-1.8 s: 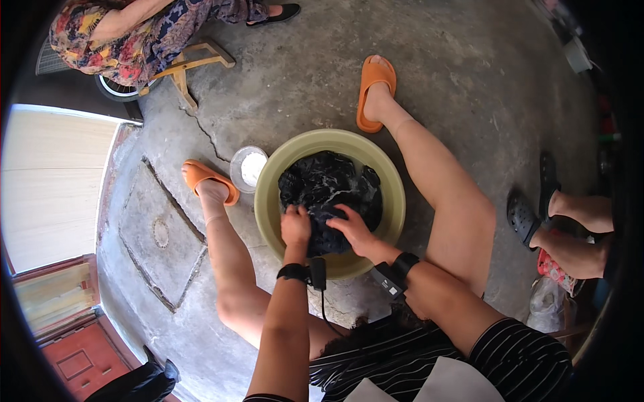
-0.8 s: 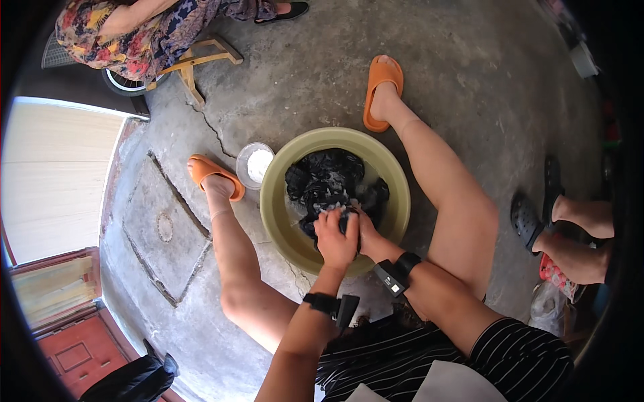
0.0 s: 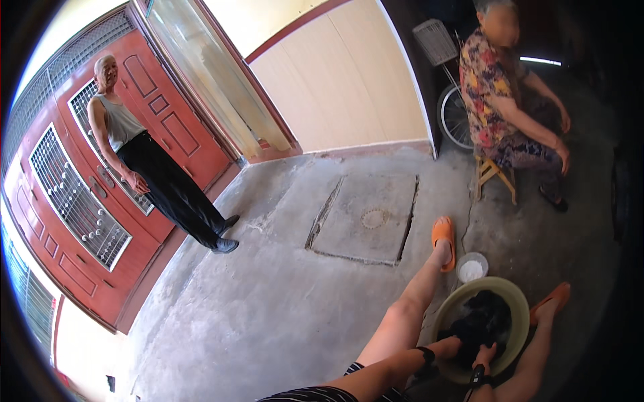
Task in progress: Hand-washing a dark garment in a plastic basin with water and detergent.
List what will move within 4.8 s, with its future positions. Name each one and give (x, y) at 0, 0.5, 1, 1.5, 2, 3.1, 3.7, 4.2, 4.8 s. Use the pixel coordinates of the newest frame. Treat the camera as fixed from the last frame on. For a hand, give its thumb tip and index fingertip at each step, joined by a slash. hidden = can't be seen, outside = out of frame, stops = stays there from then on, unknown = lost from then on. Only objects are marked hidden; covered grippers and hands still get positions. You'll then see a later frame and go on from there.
left hand: (452, 353)/(455, 350) (458, 346)/(463, 340) (455, 337)/(466, 324) (459, 325)/(462, 311) (459, 327)/(471, 317) (450, 347)/(469, 332) (479, 355)/(491, 340) (459, 351)/(471, 335) (471, 357)/(490, 348)
right hand: (482, 347)/(492, 342) (491, 342)/(488, 340) (492, 336)/(498, 317) (468, 349)/(480, 341) (471, 341)/(475, 342) (467, 348)/(477, 348) (482, 345)/(479, 340) (488, 337)/(494, 340) (497, 334)/(482, 331)

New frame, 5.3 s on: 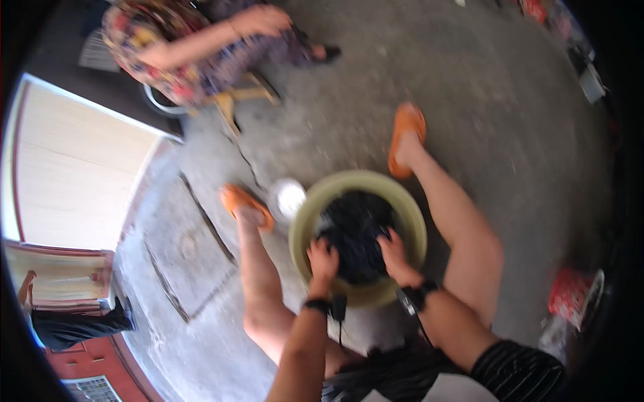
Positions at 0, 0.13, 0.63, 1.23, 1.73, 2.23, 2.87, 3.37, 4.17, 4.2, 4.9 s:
dark wet garment: (356, 236) (366, 235) (356, 241) (359, 234) (358, 235) (361, 228) (363, 232) (363, 232) (373, 229) (369, 229) (360, 248)
left hand: (332, 249)/(327, 240) (351, 257)/(339, 236) (346, 247)/(344, 231) (350, 241)/(344, 236) (349, 259)/(351, 241) (379, 263)/(372, 247) (362, 271)/(360, 244) (389, 271)/(387, 251) (342, 230)/(338, 228) (347, 227)/(344, 224) (342, 235)/(337, 222)
right hand: (380, 237)/(381, 230) (382, 244)/(392, 230) (370, 244)/(369, 245) (367, 246)/(364, 239) (367, 245)/(381, 231) (374, 234)/(361, 238) (376, 252)/(386, 231) (381, 227)/(361, 240) (366, 249)/(375, 235) (369, 250)/(380, 233) (377, 234)/(374, 230)

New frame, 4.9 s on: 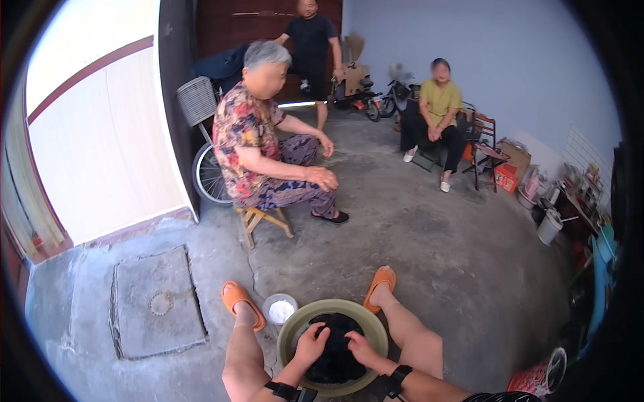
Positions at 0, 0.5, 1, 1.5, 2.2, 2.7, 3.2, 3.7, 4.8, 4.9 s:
left hand: (326, 330)/(322, 324) (324, 341)/(318, 333) (318, 344)/(321, 330) (326, 354)/(329, 330) (320, 331)/(318, 333) (290, 319)/(289, 314) (306, 322)/(308, 324) (327, 342)/(325, 330) (293, 353)/(287, 345) (312, 372)/(301, 350)
right hand: (347, 341)/(344, 338) (367, 308)/(361, 306) (331, 350)/(332, 327) (335, 335)/(334, 334) (333, 351)/(334, 340) (349, 330)/(346, 324) (361, 325)/(356, 316) (330, 338)/(328, 328) (352, 347)/(350, 348) (338, 359)/(343, 358)

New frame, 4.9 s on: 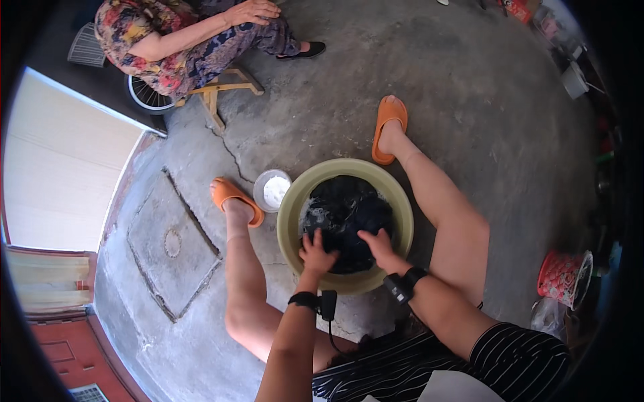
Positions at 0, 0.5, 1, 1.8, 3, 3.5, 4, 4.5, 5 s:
dark wet garment: (346, 222) (350, 215) (352, 217) (351, 219) (361, 216) (350, 215) (350, 219) (347, 225) (347, 227)
left hand: (335, 253)/(317, 228) (339, 240)/(347, 225) (348, 224)/(345, 221) (371, 267)/(377, 252) (376, 253)/(373, 235) (349, 219)/(346, 222) (329, 243)/(326, 242) (270, 193)/(270, 191) (271, 195)/(270, 195)
right hand: (361, 232)/(367, 227) (370, 211)/(354, 222) (356, 231)/(348, 232) (367, 216)/(346, 229) (380, 212)/(361, 222) (357, 220)/(353, 227) (361, 228)/(361, 222) (363, 241)/(359, 241) (363, 245)/(359, 241)

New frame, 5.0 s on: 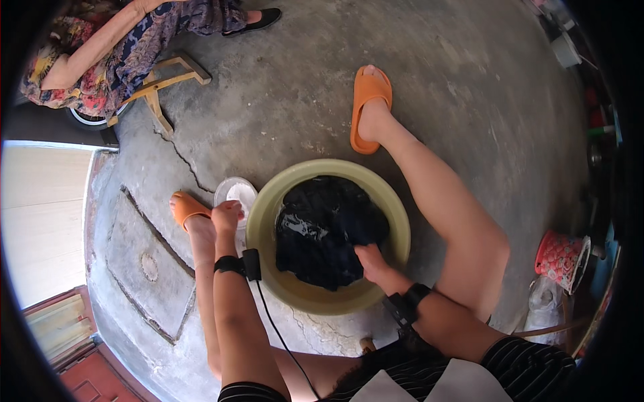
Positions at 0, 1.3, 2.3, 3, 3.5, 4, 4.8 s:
left hand: (239, 203)/(238, 203) (327, 241)/(319, 236) (329, 251)/(332, 232) (320, 240)/(309, 235) (311, 247)/(307, 227) (332, 238)/(321, 236) (325, 250)/(311, 238)
right hand: (351, 250)/(345, 245) (337, 238)/(326, 242) (357, 221)/(338, 235) (337, 237)/(331, 237) (343, 234)/(336, 240) (343, 243)/(333, 242) (330, 258)/(328, 257)

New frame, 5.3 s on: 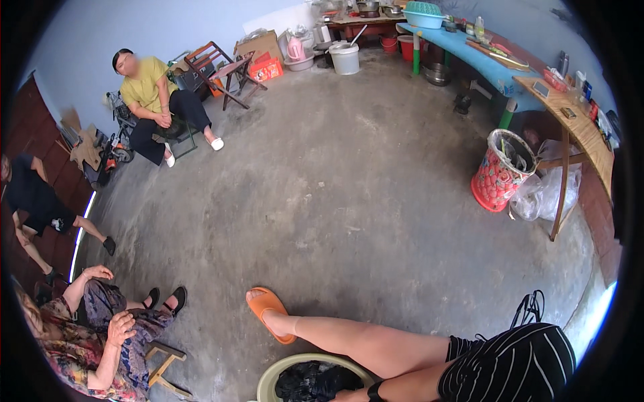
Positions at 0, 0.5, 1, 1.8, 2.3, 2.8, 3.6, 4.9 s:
dark wet garment: (316, 383) (316, 389) (321, 385) (319, 394) (321, 383) (310, 396) (322, 388) (314, 394)
left hand: (329, 399)/(320, 400) outside (318, 401)/(308, 398) (328, 395)/(325, 395) (345, 401)/(325, 393) (344, 400)/(322, 397) (335, 399)/(321, 395) outside
right hand: outside (325, 391)/(340, 392) outside/(339, 400) (331, 383)/(330, 392) (340, 389)/(344, 384) (333, 393)/(318, 387) (331, 385)/(341, 386) outside

